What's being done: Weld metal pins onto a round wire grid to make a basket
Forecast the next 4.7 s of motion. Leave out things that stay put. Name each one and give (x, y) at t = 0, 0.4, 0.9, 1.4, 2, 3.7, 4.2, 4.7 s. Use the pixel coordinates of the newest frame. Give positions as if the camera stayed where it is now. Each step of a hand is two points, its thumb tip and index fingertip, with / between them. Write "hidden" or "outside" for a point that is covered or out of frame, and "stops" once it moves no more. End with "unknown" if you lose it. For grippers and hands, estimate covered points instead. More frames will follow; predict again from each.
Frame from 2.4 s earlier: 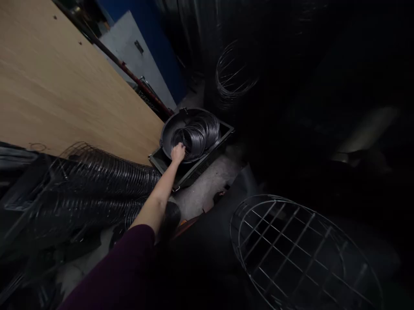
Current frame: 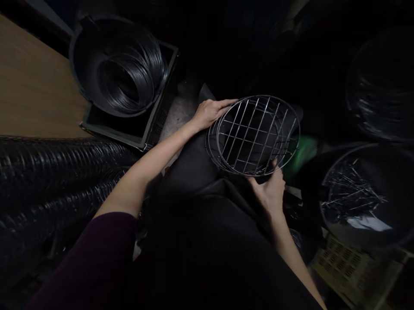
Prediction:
round wire grid basket: (257, 136) (259, 131) (241, 139) (239, 138) (240, 135) (225, 104) (238, 115) (244, 114)
metal wire ring: (251, 138) (253, 132) (255, 139) (256, 136) (251, 135) (278, 115) (274, 123) (271, 123)
short metal pin: hidden hidden hidden hidden hidden hidden (386, 157) (292, 130)
left hand: (232, 108)/(236, 101) (234, 104)/(237, 99) (245, 105)/(244, 95) (243, 102)/(247, 94) (245, 104)/(249, 96) (255, 120)/(315, 64) (256, 128)/(279, 69) (253, 126)/(281, 88)
right hand: (245, 175)/(272, 158) (242, 171)/(271, 157) (295, 151)/(293, 141) (293, 149)/(295, 136) (284, 159)/(282, 152) (365, 154)/(356, 150) (388, 146)/(373, 146) (302, 138)/(290, 133)

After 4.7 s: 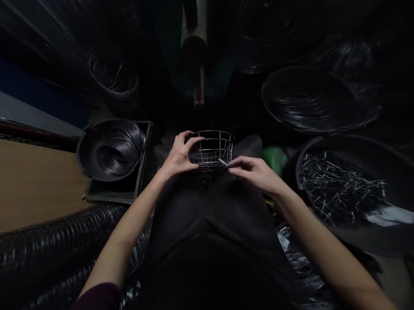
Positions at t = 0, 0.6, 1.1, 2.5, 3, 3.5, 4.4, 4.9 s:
round wire grid basket: (210, 151) (204, 134) (207, 129) (198, 115) (197, 109) (201, 111) (204, 134) (207, 132)
metal wire ring: (210, 160) (200, 140) (202, 134) (194, 117) (193, 112) (198, 117) (198, 141) (202, 138)
short metal pin: (223, 162) (199, 139) (202, 133) (199, 107) (199, 101) hidden hidden hidden
short metal pin: hidden hidden hidden hidden hidden (234, 160) (197, 138) (201, 137)
left hand: (201, 165)/(203, 139) (191, 149)/(189, 121) (193, 143)/(190, 114) (190, 117)/(177, 77) (189, 113)/(174, 72) (181, 128)/(163, 101) (193, 147)/(189, 124) (195, 143)/(191, 120)
right hand: (229, 166)/(227, 163) (208, 144)/(198, 141) (210, 137)/(200, 133) (206, 104)/(210, 105) (208, 96)/(211, 96) (235, 158)/(233, 166) (196, 142)/(196, 136) (211, 141)/(200, 134)

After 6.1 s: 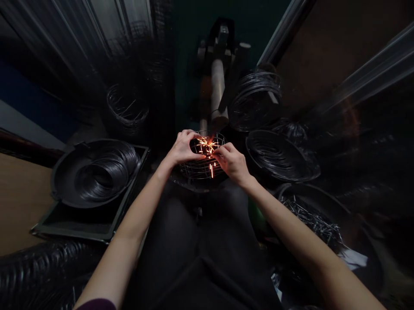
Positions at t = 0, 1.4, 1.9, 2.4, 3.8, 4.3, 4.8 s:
round wire grid basket: (203, 156) (194, 138) (202, 145) (197, 166) (207, 159) (204, 159) (203, 153)
metal wire ring: (203, 159) hidden (204, 151) (198, 175) (205, 164) (204, 164) (203, 157)
short metal pin: hidden hidden hidden (246, 200) (207, 160) (208, 155) (211, 150)
left hand: (202, 157)/(200, 138) (175, 173)/(170, 158) (191, 158)/(173, 132) (189, 179)/(175, 151) (200, 168)/(202, 148) (201, 165)/(202, 145) (200, 153)/(199, 135)
right hand: (213, 153)/(213, 153) (300, 209)/(299, 209) (291, 206)/(291, 207) (242, 199)/(245, 197) (211, 165)/(206, 160) (214, 162)/(210, 156) (216, 149)/(218, 149)

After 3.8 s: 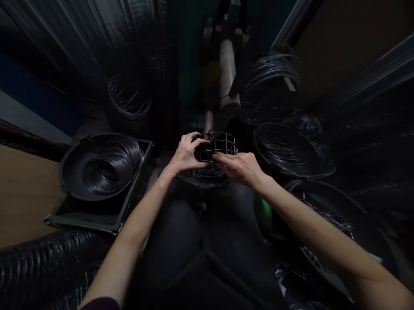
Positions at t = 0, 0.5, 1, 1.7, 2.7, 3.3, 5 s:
round wire grid basket: (212, 155) (209, 155) (208, 148) (206, 141) (213, 159) (212, 155) (194, 132)
metal wire ring: (211, 160) (209, 160) (209, 153) (207, 148) (211, 168) (212, 163) hidden
short metal pin: (212, 157) (214, 151) (217, 145) hidden hidden hidden hidden
left hand: (206, 164)/(208, 144) (207, 162)/(207, 140) (205, 149)/(205, 129) (192, 159)/(177, 130) (199, 171)/(206, 151) (201, 165)/(207, 144) unknown
right hand: (217, 162)/(212, 156) (220, 159)/(216, 152) (222, 144)/(224, 144) (242, 202)/(242, 210) (215, 172)/(211, 166) (218, 163)/(213, 159) (321, 181)/(315, 179)

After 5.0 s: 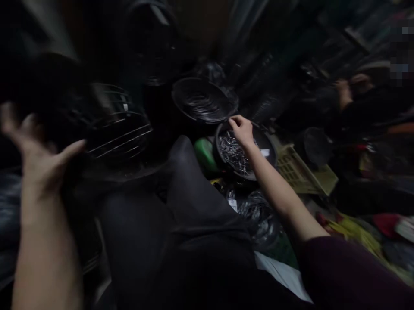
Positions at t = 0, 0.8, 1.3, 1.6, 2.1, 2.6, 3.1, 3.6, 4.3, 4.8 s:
round wire grid basket: (107, 125) (107, 125) (107, 125) (107, 125) (149, 150) (153, 143) (149, 139) (145, 141) (136, 128) (136, 134)
metal wire ring: hidden hidden hidden hidden (135, 167) (134, 157) (129, 153) (127, 155) (118, 139) (118, 148)
short metal pin: hidden hidden hidden hidden (138, 166) (129, 156) (126, 149) (122, 144) (120, 123) hidden
right hand: (229, 123)/(226, 123) (243, 138)/(244, 139) (238, 133)/(239, 132) (197, 151)/(196, 151) (141, 172)/(143, 172) (137, 160)/(128, 156) (133, 151)/(126, 148) (133, 146)/(126, 142) (123, 115)/(126, 117) (182, 174)/(183, 178)

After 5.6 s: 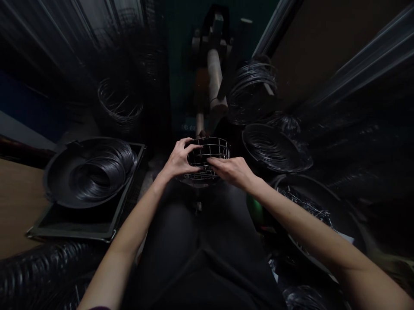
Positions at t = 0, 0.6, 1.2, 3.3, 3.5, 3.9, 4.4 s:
round wire grid basket: (207, 159) (203, 155) (201, 151) outside outside outside hidden
metal wire ring: (206, 164) (203, 160) (201, 155) hidden hidden hidden hidden
short metal pin: (207, 160) (205, 153) (209, 147) hidden hidden hidden hidden
left hand: (199, 167)/(201, 147) (197, 161)/(198, 140) (198, 152)/(197, 133) outside outside outside (114, 285)/(113, 274)
right hand: (213, 166)/(208, 162) (210, 157)/(205, 154) (214, 147)/(212, 146) unknown

